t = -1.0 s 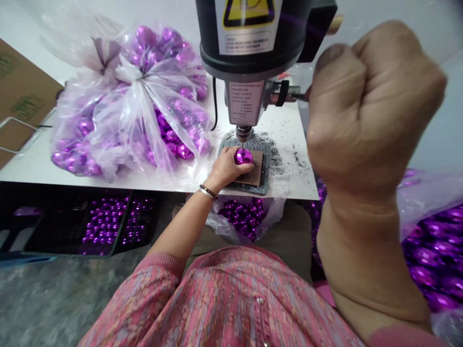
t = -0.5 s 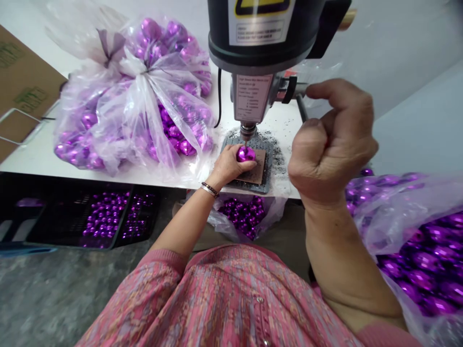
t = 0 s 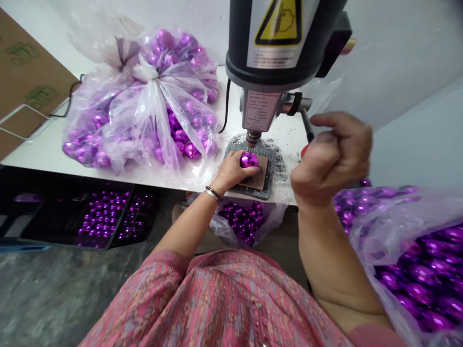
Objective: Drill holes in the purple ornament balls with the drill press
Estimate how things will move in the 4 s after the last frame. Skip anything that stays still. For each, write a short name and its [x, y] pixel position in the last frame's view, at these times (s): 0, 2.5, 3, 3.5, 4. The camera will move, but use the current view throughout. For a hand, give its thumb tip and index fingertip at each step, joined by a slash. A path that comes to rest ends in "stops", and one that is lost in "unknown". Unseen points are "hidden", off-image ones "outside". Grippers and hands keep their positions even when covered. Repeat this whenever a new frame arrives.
drill press feed lever with red knob: [307, 128] hidden hidden [330, 85] [311, 120]

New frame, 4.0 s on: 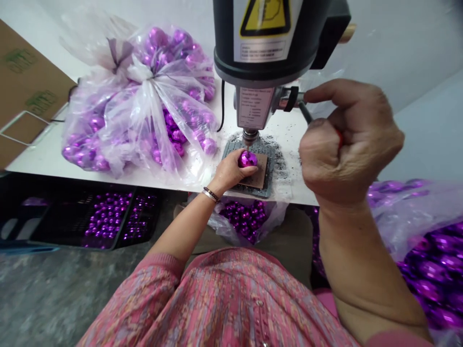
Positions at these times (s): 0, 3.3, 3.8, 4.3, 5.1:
drill press feed lever with red knob: [307, 116] hidden hidden [322, 89] [303, 120]
left hand: [253, 168]/[248, 155] [242, 170]/[240, 150] [247, 168]/[245, 149] [252, 170]/[248, 151] [250, 170]/[248, 155]

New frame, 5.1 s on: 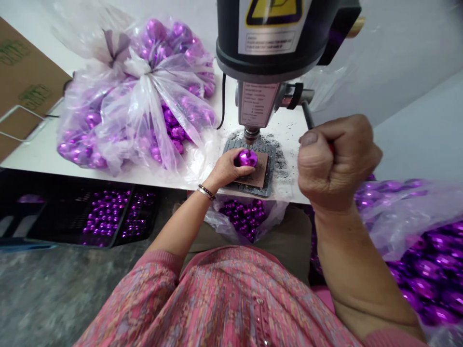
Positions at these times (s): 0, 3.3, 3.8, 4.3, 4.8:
drill press feed lever with red knob: [309, 118] hidden hidden [337, 77] [312, 112]

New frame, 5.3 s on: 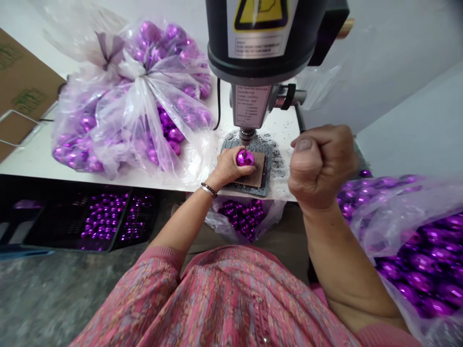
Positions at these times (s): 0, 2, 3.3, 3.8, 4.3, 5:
drill press feed lever with red knob: [301, 121] [322, 85] [343, 84] [343, 89] [336, 91] [325, 89]
purple ornament ball: hidden [191, 146] [239, 157] [236, 156] [237, 155] [246, 159]
left hand: [253, 169]/[248, 154] [189, 145]/[192, 137] [243, 163]/[241, 147] [242, 157]/[239, 151] [245, 162]/[241, 150] [252, 165]/[246, 150]
right hand: [304, 143]/[292, 146] outside/[330, 77] unknown

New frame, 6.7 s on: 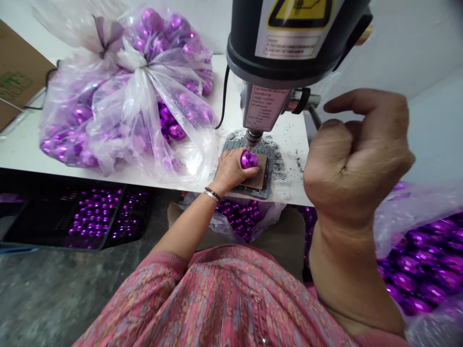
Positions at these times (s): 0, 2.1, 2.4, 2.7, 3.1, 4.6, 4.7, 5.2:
drill press feed lever with red knob: [315, 117] hidden hidden [339, 99] [334, 98] [323, 111] [322, 113] [316, 124]
purple ornament ball: hidden [180, 129] [191, 151] [234, 164] [238, 160] [248, 160] stops
left hand: [254, 168]/[249, 154] [192, 136]/[184, 126] [198, 160]/[195, 140] [239, 171]/[235, 156] [241, 169]/[238, 151] [254, 170]/[250, 153] stops

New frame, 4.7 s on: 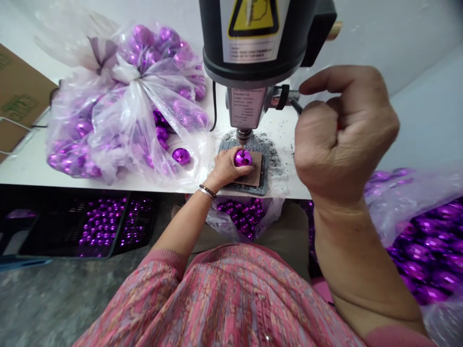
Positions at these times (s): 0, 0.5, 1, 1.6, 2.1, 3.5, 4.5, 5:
drill press feed lever with red knob: [298, 108] [295, 119] [304, 107] [313, 95] [313, 97] [309, 97] [306, 99] [298, 111]
purple ornament ball: [243, 159] [243, 159] [244, 160] [242, 229] hidden hidden hidden hidden
purple ornament ball: [181, 156] [181, 156] [181, 156] [181, 156] [186, 156] [243, 159] stops
left hand: [250, 169]/[245, 152] [251, 169]/[245, 151] [250, 170]/[244, 152] [237, 195]/[230, 172] [189, 160]/[184, 155] [243, 169]/[245, 151] [248, 168]/[245, 154] [249, 166]/[244, 158]
right hand: [312, 108]/[294, 91] [302, 133]/[290, 115] [338, 86]/[302, 83] [352, 31]/[315, 37] [345, 50]/[306, 56] outside/[293, 72] [340, 58]/[295, 72] [310, 109]/[289, 102]

